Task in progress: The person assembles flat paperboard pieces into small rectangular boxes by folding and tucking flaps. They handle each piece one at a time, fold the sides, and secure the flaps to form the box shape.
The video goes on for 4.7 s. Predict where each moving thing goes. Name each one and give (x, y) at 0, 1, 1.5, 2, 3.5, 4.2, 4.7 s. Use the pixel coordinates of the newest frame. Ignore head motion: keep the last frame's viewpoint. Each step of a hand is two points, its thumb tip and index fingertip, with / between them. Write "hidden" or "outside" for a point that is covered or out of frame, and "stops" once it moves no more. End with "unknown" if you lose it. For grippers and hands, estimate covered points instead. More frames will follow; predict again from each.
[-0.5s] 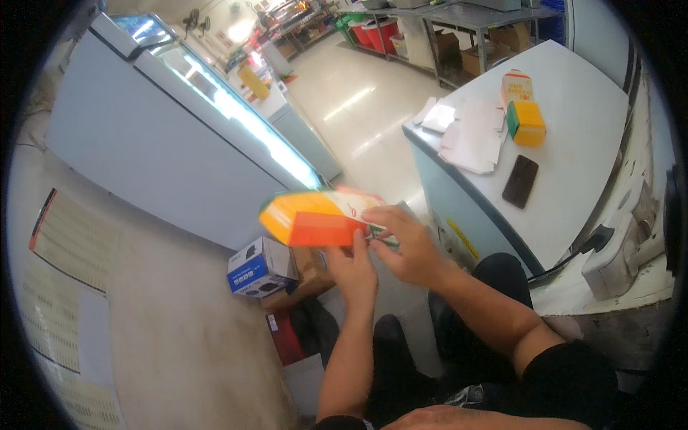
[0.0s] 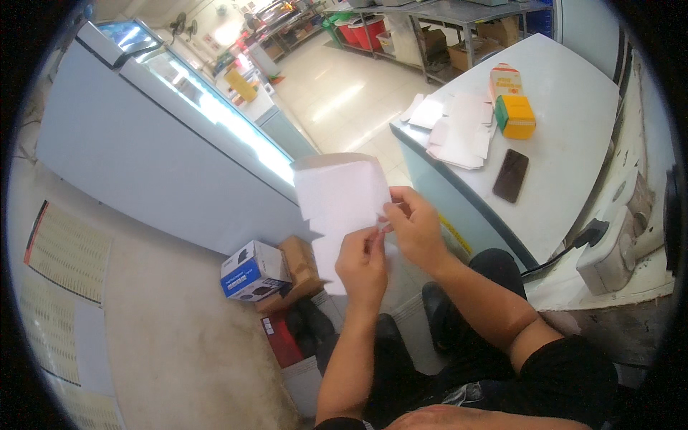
orange, yellow and green printed paperboard box blank: (343, 215) (337, 215) (337, 229) (333, 228) (305, 253) (313, 263) (313, 260)
left hand: (377, 236)/(372, 231) (357, 238)/(353, 235) (352, 241)/(346, 227) (358, 239)/(350, 226) (333, 237)/(331, 230) (355, 249)/(348, 238) (350, 242)/(349, 237)
right hand: (381, 208)/(380, 195) (372, 230)/(369, 228) (370, 238)/(369, 232) (366, 236)/(364, 223) (361, 247)/(353, 234) (364, 233)/(358, 221) (366, 232)/(363, 233)

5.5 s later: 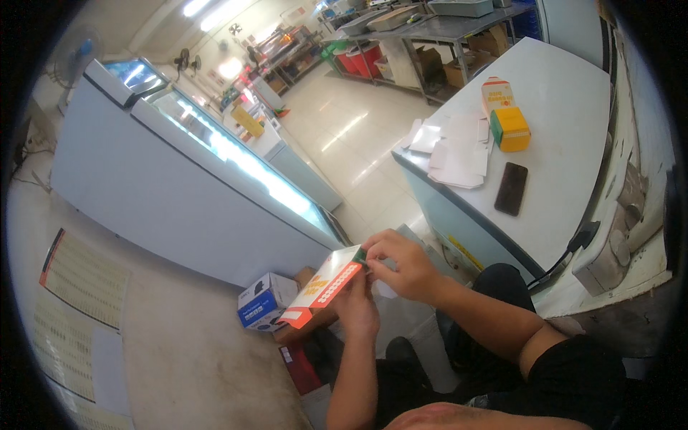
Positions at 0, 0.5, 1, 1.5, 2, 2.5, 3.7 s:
orange, yellow and green printed paperboard box blank: (329, 282) (317, 286) (338, 253) (315, 284) (322, 255) (312, 276) (381, 257)
left hand: (358, 267)/(346, 256) (336, 268)/(328, 261) (382, 270)/(369, 260) (356, 265)/(352, 261) (365, 267)/(364, 264) (354, 271)/(349, 263) (383, 265)/(390, 264)
right hand: (372, 265)/(373, 258) (370, 282)/(373, 272) (383, 237)/(380, 240) (371, 266)/(370, 259) (375, 253)/(373, 254) (373, 266)/(371, 263) (395, 235)/(385, 229)

